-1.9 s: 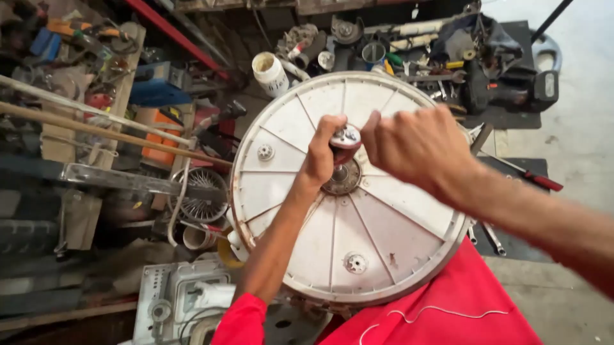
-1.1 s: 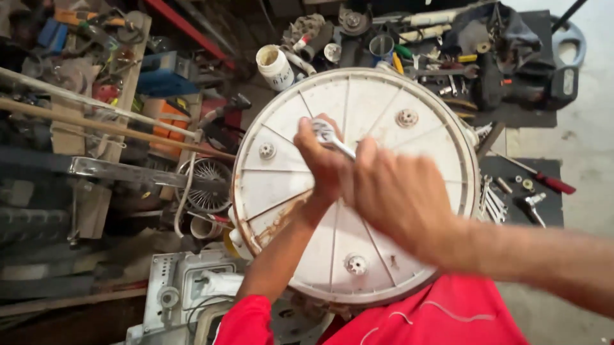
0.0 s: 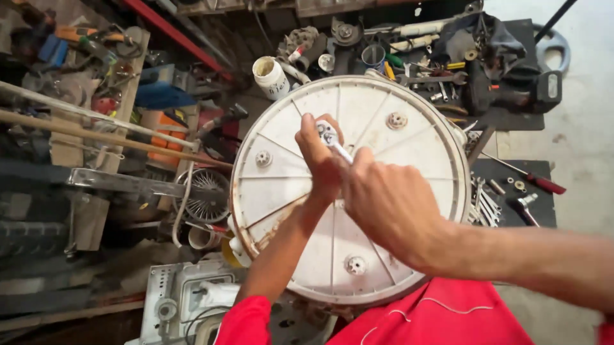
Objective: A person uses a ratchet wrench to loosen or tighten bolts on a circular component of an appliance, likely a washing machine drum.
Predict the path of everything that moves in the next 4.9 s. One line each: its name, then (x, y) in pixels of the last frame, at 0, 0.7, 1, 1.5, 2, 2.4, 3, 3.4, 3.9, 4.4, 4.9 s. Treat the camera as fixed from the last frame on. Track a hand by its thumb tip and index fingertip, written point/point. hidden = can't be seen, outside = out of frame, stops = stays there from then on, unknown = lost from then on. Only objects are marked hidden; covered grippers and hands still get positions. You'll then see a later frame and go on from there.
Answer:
chrome ratchet wrench with black grip: (343, 153) (348, 125) (345, 122) (332, 155) (337, 118) (358, 146) (352, 144) (337, 144) (345, 138) (349, 158) (346, 153)
round white washing machine tub: (348, 189) (348, 189) (348, 189) (348, 189) (348, 189) (348, 189) (348, 189) (348, 189) (354, 184) (344, 203) (345, 211)
left hand: (307, 115)/(344, 140) (324, 115)/(336, 153) (315, 124)/(332, 155) (306, 107)/(318, 166) (309, 116)/(326, 142) (297, 134)/(331, 152) (307, 124)/(323, 157) (285, 127)/(311, 162) (294, 121)/(316, 158) (293, 127)/(316, 169) (293, 128)/(311, 169)
right hand: (346, 178)/(364, 185) (366, 110)/(383, 114) (352, 87)/(379, 101) (348, 139)/(374, 167) (337, 95)/(364, 98) (450, 111)/(453, 81) (489, 235)/(487, 243) (498, 180)/(481, 172) (451, 175)/(465, 145) (451, 229)/(475, 208) (449, 263)/(448, 241)

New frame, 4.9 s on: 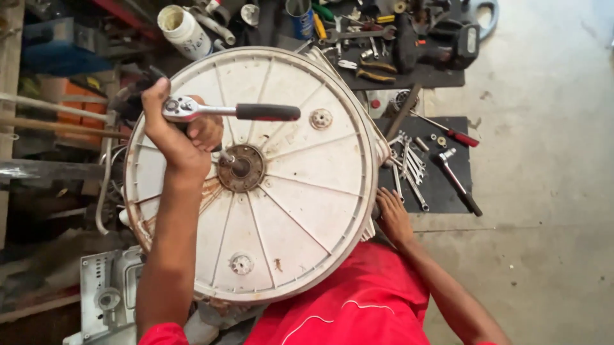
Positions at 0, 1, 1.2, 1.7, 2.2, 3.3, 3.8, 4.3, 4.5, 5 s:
chrome ratchet wrench with black grip: (230, 111) (240, 110) (252, 119) (247, 138) (211, 109) (222, 120) (197, 82) (204, 125) (195, 112) (223, 145)
left hand: (153, 83)/(190, 133) (163, 80)/(196, 128) (171, 87)/(211, 127) (187, 123)/(228, 158) (166, 118)/(193, 153) (191, 104)/(180, 142) (162, 106)/(189, 140) (161, 96)/(187, 118) (186, 95)/(198, 131) (184, 126)/(189, 164)
right hand: (377, 215)/(374, 195) (386, 237)/(390, 235) (448, 142)/(436, 146) (295, 58)/(285, 119) outside/(263, 46) (295, 55)/(289, 100) outside (217, 58)/(218, 108) (200, 118)/(252, 124) (266, 131)/(274, 149)

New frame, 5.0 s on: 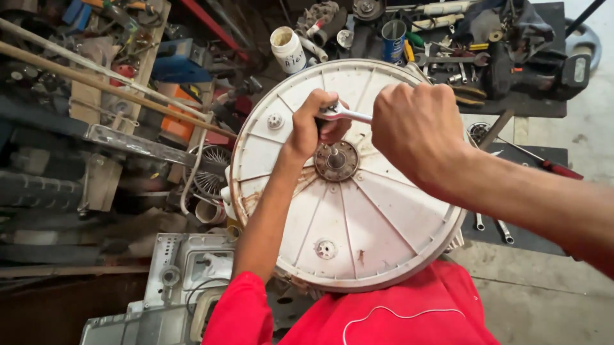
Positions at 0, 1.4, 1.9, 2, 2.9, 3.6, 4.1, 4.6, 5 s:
chrome ratchet wrench with black grip: (359, 117) (346, 103) (331, 85) (331, 64) (346, 116) (300, 141) (339, 133) (349, 125) (348, 114)
left hand: (336, 95)/(326, 131) (301, 95)/(318, 113) (256, 61)/(294, 67) (251, 33)/(299, 65) (306, 87)/(322, 120) (328, 96)/(310, 131) (335, 101)/(336, 130) (326, 87)/(331, 122) (311, 90)/(309, 118)
right hand: (400, 108)/(401, 127) (339, 98)/(378, 84) (337, 79)/(374, 99) (327, 55)/(388, 78) (348, 122)/(382, 130) (275, 149)/(289, 160) (326, 162)/(364, 160) (347, 164)/(377, 148) (357, 152)/(385, 124)

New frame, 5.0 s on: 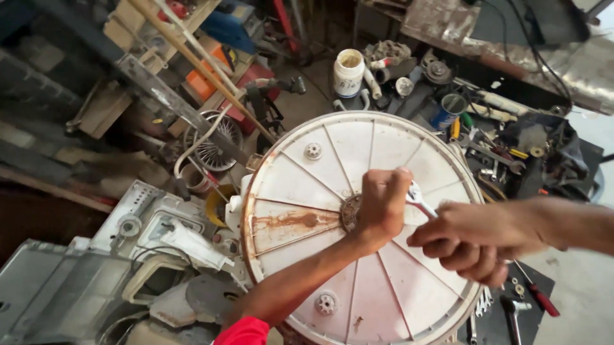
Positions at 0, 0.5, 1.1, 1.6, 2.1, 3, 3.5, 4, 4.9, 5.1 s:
chrome ratchet wrench with black grip: (428, 211) (408, 194) (414, 200) (412, 164) (410, 203) (415, 181) (400, 206) (406, 195) (405, 220) (407, 208)
left hand: (404, 172)/(387, 196) (399, 168)/(400, 197) (404, 174)/(402, 190) (398, 158)/(399, 199) (395, 162)/(403, 201) (377, 168)/(383, 197) (367, 167)/(389, 199) (393, 165)/(367, 192) (390, 168)/(390, 209) (394, 168)/(392, 210)
right hand: (413, 244)/(460, 240) (410, 223)/(416, 226) (433, 204)/(454, 223) (425, 142)/(444, 151) (426, 239)/(438, 248) (437, 158)/(462, 173) (424, 205)/(423, 253) (438, 206)/(444, 207) (392, 233)/(410, 253) (424, 219)/(436, 242)

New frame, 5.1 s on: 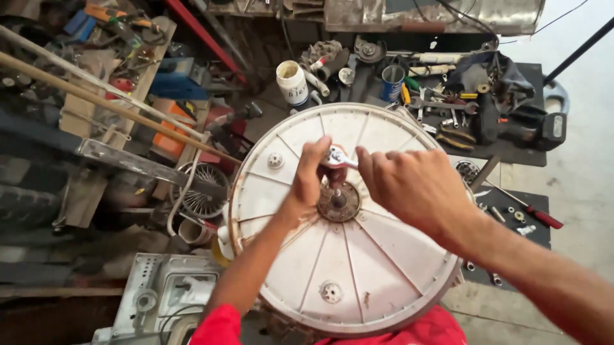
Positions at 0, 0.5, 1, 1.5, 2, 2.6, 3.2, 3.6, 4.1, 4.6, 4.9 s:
chrome ratchet wrench with black grip: (351, 164) (359, 165) (332, 127) (346, 134) (330, 135) (308, 150) (292, 137) (272, 156) (306, 129) (310, 125) (300, 143)
left hand: (328, 136)/(345, 173) (344, 141)/(332, 178) (298, 143)/(310, 148) (304, 142)/(331, 162) (344, 160)/(318, 180) (340, 149)/(340, 152) (340, 160)/(308, 175) (326, 151)/(308, 180) (345, 154)/(310, 139) (321, 181)/(289, 120) (315, 164)/(290, 133)
right hand: (362, 166)/(384, 182) (380, 160)/(399, 172) (333, 85)/(347, 92) (412, 76)/(389, 90) (333, 77)/(359, 87) (255, 112)/(276, 101) (225, 93)/(260, 92) (186, 148)/(220, 136) (281, 104)/(283, 88) (304, 154)/(293, 106) (306, 176)/(301, 130)

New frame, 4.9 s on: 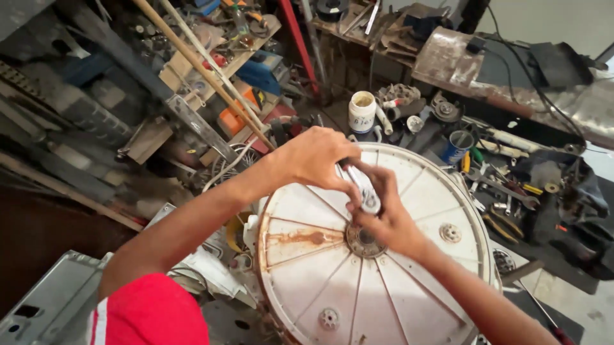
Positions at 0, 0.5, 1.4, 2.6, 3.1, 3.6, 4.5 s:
chrome ratchet wrench with black grip: (355, 178) (349, 200) (353, 212) (361, 218) (396, 184) (368, 187) (387, 160)
left hand: (360, 202)/(350, 166) (349, 229)/(324, 184) (375, 248)/(328, 213) (394, 235)/(336, 228) (384, 212)/(391, 165) (367, 230)/(351, 167) (383, 193)/(379, 145)
right hand: (349, 210)/(361, 168) (343, 246)/(360, 245) (369, 258)/(379, 253) (379, 244)/(395, 235) (368, 237)/(370, 237) (361, 241)/(373, 234) (371, 176)/(381, 197)

